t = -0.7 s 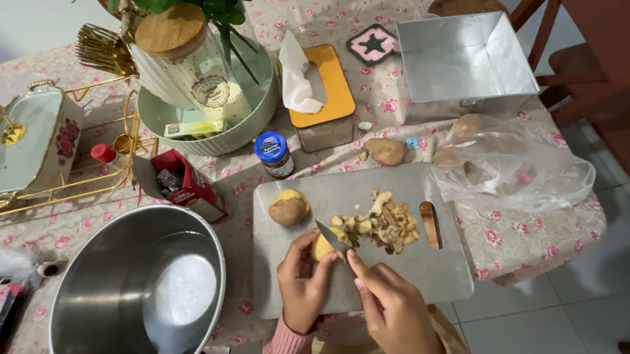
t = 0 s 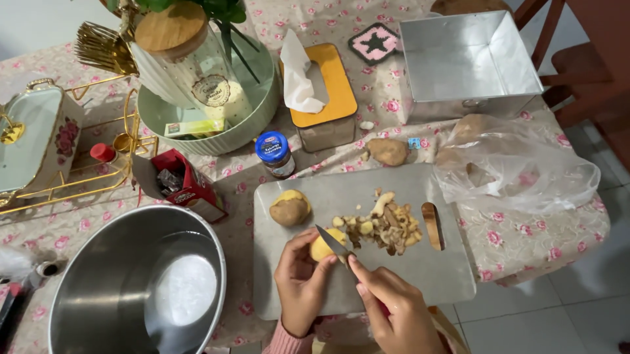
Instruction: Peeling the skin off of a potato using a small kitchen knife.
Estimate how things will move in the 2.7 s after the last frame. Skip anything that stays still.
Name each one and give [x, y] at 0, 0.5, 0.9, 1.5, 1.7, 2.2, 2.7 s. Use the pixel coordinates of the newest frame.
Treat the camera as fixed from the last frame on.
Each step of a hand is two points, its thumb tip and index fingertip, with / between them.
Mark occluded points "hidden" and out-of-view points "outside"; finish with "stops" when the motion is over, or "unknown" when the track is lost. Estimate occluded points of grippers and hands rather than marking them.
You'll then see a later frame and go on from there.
small kitchen knife with red handle: [346, 257] [366, 245] [346, 255] [340, 256] [342, 253] [356, 238] [347, 259]
left hand: [332, 258]/[317, 235] [330, 263]/[320, 239] [327, 257]/[320, 227] [330, 255]/[324, 228] [331, 257]/[322, 229] [337, 264]/[332, 236] [329, 256]/[329, 228]
right hand: [362, 288]/[352, 257] [376, 272]/[372, 245] [359, 285]/[352, 255] [355, 287]/[346, 256] [356, 285]/[348, 254] [366, 264]/[361, 238] [361, 289]/[354, 260]

